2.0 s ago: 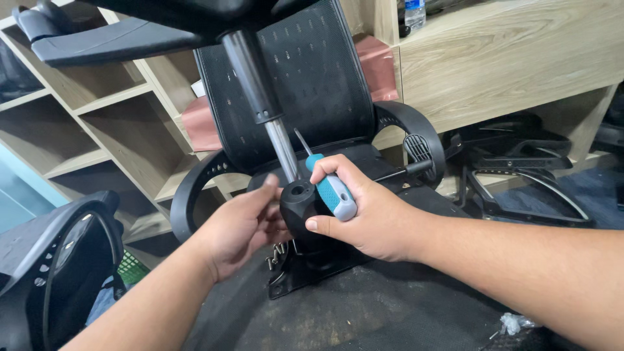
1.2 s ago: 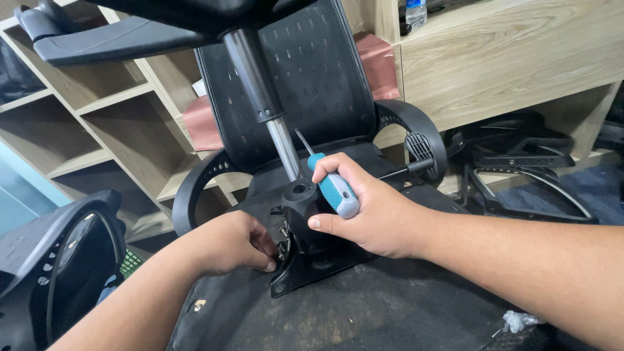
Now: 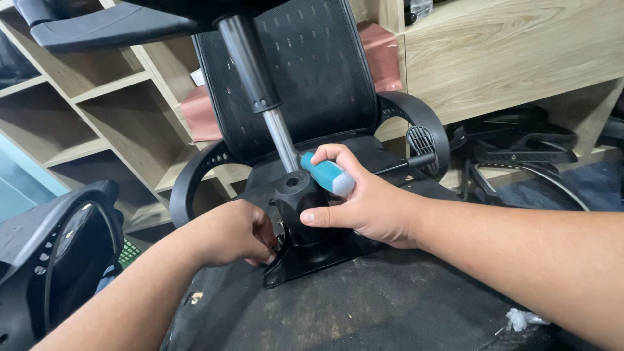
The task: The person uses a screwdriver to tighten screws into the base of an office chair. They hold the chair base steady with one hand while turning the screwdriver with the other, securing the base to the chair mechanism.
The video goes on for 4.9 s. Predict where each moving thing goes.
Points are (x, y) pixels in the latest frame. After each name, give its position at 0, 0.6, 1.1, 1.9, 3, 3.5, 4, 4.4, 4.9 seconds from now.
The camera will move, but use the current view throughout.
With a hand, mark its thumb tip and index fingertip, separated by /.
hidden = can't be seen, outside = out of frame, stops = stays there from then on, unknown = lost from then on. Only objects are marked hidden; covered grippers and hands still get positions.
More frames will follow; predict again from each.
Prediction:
silver screw: hidden hidden (269, 259) (269, 280) (273, 254) (280, 255) (280, 255) (278, 257) (275, 270)
left hand: (270, 258)/(268, 248) (274, 260)/(277, 250) (263, 264)/(267, 255) (262, 288)/(263, 281) (270, 257)/(273, 253) (250, 224)/(251, 230) (219, 240)/(213, 246) (272, 268)/(282, 246) (267, 252)/(272, 250)

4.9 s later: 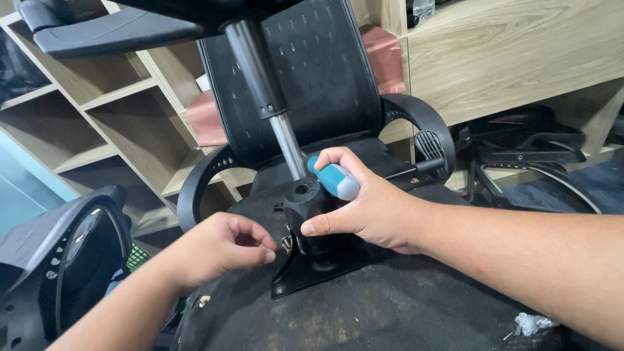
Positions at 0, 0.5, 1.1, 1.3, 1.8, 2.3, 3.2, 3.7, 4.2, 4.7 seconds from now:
silver screw: (279, 274) (276, 288) stops
left hand: (270, 256)/(275, 254) (268, 280)/(271, 284) (269, 281)/(273, 284) (269, 281)/(274, 284) (270, 280)/(273, 283) (270, 281)/(273, 284) (274, 272)/(277, 280) (274, 274)/(276, 280) (277, 278)/(277, 284) (278, 278)/(276, 280)

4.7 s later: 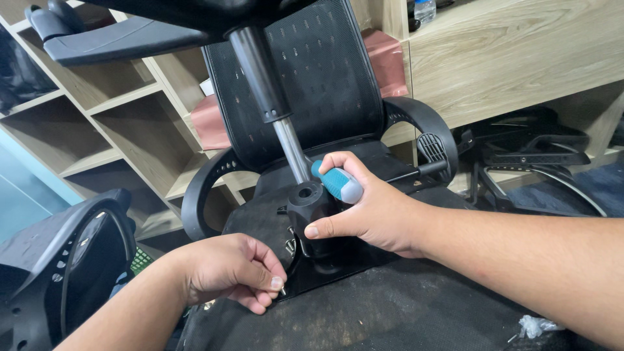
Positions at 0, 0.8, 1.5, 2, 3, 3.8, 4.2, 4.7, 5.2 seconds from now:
teal and grey screwdriver: (336, 181) (336, 181) (337, 182) (338, 185) (334, 123) (299, 193) (289, 204) (294, 208) (296, 200)
left hand: (281, 282)/(279, 283) (272, 283)/(282, 282) (277, 294)/(284, 289) stops
right hand: (310, 234)/(314, 174) (309, 233)/(313, 174) (311, 231)/(316, 174) (313, 233)/(317, 176) (325, 146)/(307, 129) (284, 210)/(289, 194) (285, 222)/(278, 134) (290, 224)/(284, 145) (288, 213)/(295, 136)

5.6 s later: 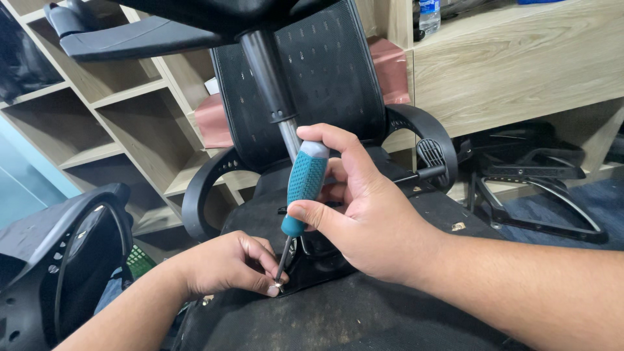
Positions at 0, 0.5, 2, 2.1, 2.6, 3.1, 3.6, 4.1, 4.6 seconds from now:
teal and grey screwdriver: (303, 196) (302, 195) (243, 196) (240, 195) (246, 193) (237, 202) (236, 202) (230, 208) (230, 212)
left hand: (274, 293)/(276, 285) (274, 294)/(278, 284) (277, 296)/(277, 287) (277, 296)/(275, 289) (278, 296)/(279, 289) (279, 296)/(284, 289) (278, 297)/(286, 290) (279, 296)/(289, 291) (278, 300)/(283, 297)
right hand: (294, 213)/(300, 135) (294, 213)/(299, 134) (203, 179)/(207, 148) (198, 172)/(204, 151) (226, 169)/(227, 154) (197, 190)/(199, 153) (198, 177)/(191, 154) (203, 174)/(189, 162) (200, 158)/(185, 144)

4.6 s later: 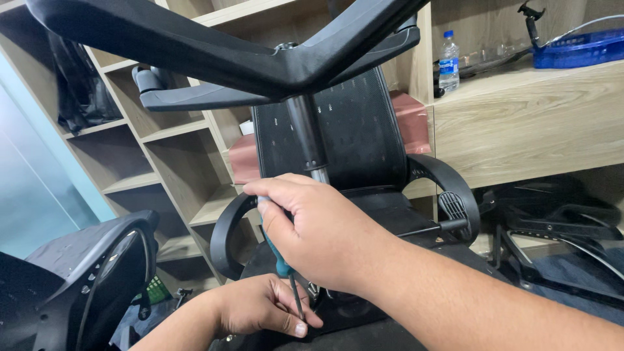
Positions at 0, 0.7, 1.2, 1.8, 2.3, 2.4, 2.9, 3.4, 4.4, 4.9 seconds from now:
right hand: (259, 205)/(245, 190) (261, 202)/(255, 187) (251, 222)/(258, 197) (258, 228)/(264, 197) (253, 224)/(249, 195) (252, 222)/(252, 196) (259, 222)/(246, 197) (242, 230)/(242, 201) (241, 227)/(239, 207) (262, 211)/(251, 193)

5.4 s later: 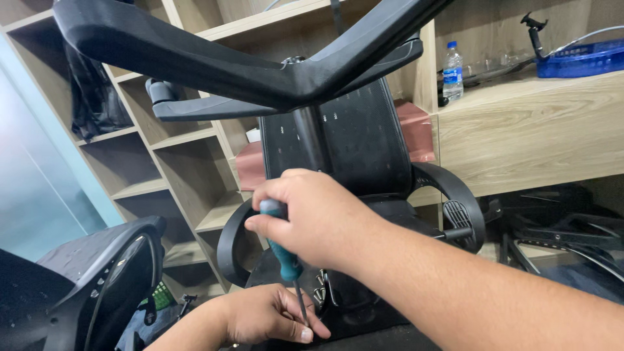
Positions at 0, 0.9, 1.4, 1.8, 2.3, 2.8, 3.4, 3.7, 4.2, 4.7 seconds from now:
left hand: (308, 338)/(306, 344) (308, 342)/(314, 335) (296, 343)/(316, 320) (275, 211)/(286, 193) (285, 222)/(272, 200) (274, 219)/(281, 216) (297, 202)/(299, 215) (287, 215)/(267, 230) (285, 228)/(278, 207) (289, 192)/(282, 222)
right hand: (249, 229)/(259, 210) (253, 229)/(267, 218) (255, 237)/(274, 224) (261, 239)/(273, 220) (284, 270)/(289, 220) (328, 258)/(330, 240) stops

